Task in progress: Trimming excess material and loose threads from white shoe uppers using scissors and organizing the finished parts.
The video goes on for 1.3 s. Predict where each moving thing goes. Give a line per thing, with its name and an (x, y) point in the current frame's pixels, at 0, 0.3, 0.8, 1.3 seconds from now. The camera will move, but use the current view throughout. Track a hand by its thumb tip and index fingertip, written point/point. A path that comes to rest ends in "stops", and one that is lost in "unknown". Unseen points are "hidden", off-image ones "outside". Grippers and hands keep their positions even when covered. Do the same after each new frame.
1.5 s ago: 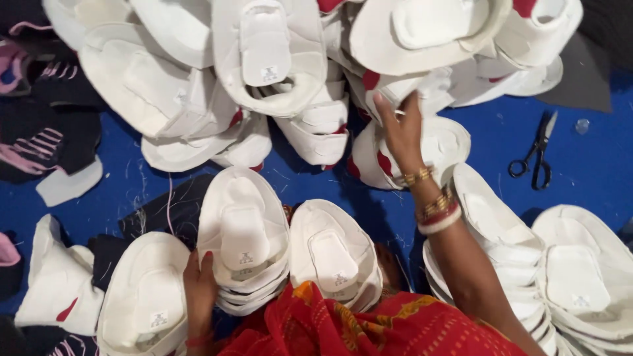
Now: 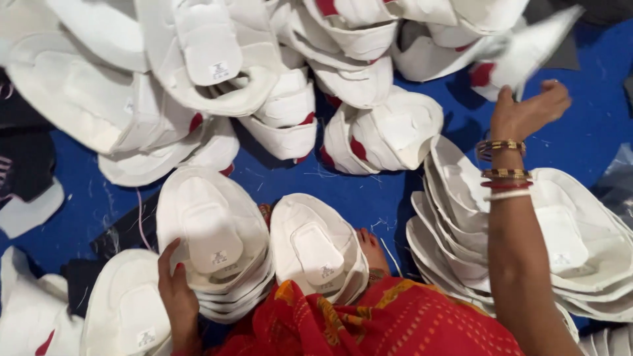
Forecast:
white shoe upper with red heel patch: (522, 55) (517, 60) (468, 184) (476, 175)
right hand: (503, 89)/(529, 87) (470, 80)/(502, 77) (472, 182)/(475, 183) (380, 136)/(389, 127)

